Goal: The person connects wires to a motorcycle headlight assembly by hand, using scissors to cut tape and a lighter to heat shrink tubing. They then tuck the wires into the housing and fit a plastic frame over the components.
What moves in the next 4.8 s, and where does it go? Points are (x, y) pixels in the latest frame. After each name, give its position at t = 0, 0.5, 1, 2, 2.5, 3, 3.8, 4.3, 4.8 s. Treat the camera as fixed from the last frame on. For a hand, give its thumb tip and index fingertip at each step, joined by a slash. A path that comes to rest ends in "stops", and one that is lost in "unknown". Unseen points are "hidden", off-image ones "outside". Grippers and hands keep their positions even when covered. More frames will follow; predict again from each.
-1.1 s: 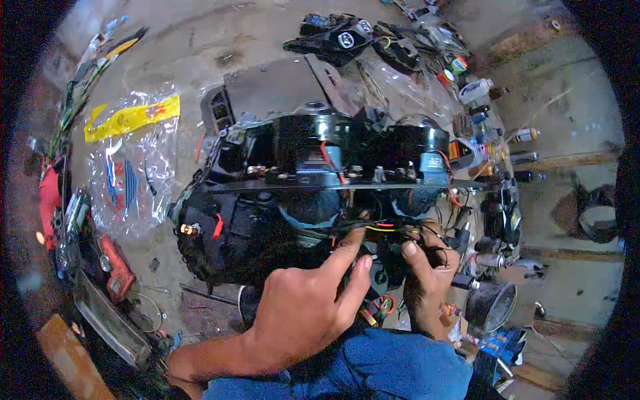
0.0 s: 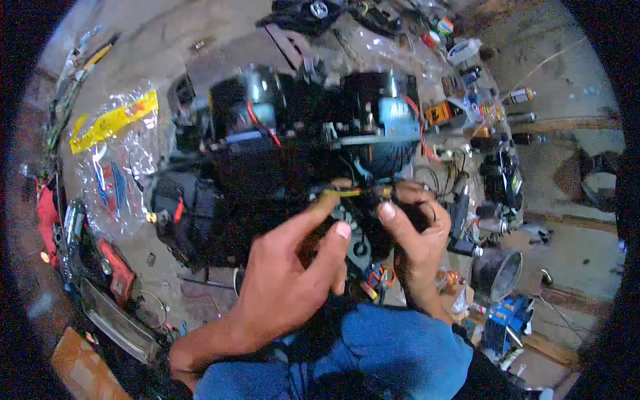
bundle of black, yellow and red wires: (362, 192) (364, 191) (363, 191) (361, 202) (360, 208) (366, 203) (361, 199) stops
left hand: (344, 230)/(339, 201) (343, 224)/(340, 208) (353, 224)/(348, 200) (346, 237)/(344, 202) (341, 236)/(335, 202) (345, 237)/(336, 203) (347, 239)/(339, 218) (342, 242)/(335, 207) (344, 244)/(331, 211)
right hand: (380, 208)/(382, 195) (383, 204)/(385, 189) (378, 211)/(392, 192) (383, 235)/(395, 219) (377, 253)/(385, 239) (398, 237)/(420, 230) (402, 199)/(418, 198) (404, 206)/(419, 204) (403, 207)/(418, 203)

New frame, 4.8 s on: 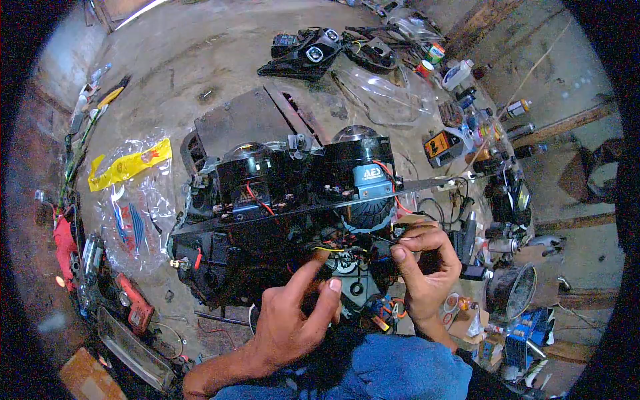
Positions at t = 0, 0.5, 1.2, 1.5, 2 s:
left hand: (337, 285)/(326, 258) (337, 276)/(331, 258) (333, 261)/(341, 244) (335, 262)/(336, 245) (332, 264)/(339, 255)
right hand: (389, 250)/(403, 246) (388, 249)/(401, 244) (384, 245)/(396, 223) (407, 255)/(417, 219) (396, 266)/(406, 247)

